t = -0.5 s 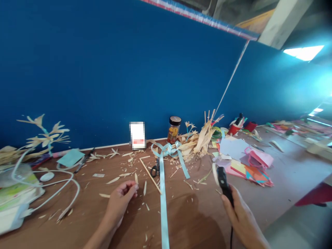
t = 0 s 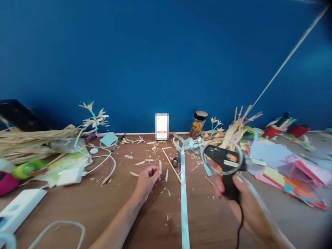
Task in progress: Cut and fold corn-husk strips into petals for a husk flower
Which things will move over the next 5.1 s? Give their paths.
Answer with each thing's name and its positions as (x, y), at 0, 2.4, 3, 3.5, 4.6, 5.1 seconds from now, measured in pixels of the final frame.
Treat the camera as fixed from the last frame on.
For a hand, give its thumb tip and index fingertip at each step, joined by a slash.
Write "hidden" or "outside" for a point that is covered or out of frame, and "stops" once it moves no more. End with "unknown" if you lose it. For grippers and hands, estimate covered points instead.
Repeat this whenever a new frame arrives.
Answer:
black hot glue gun: (228, 168) hidden (281, 188) (247, 171) (221, 171) (174, 164)
small corn-husk petal: (160, 166) (170, 174) (172, 173) (172, 173) (168, 169) (150, 159)
thin tape roll ring: (223, 157) (183, 175) (246, 190) (231, 179) (231, 174) (231, 174)
left hand: (161, 171)/(161, 171) (174, 183)/(173, 185) (175, 179)/(173, 182) (176, 179)/(173, 182) (171, 176)/(169, 176) (152, 164)/(152, 165)

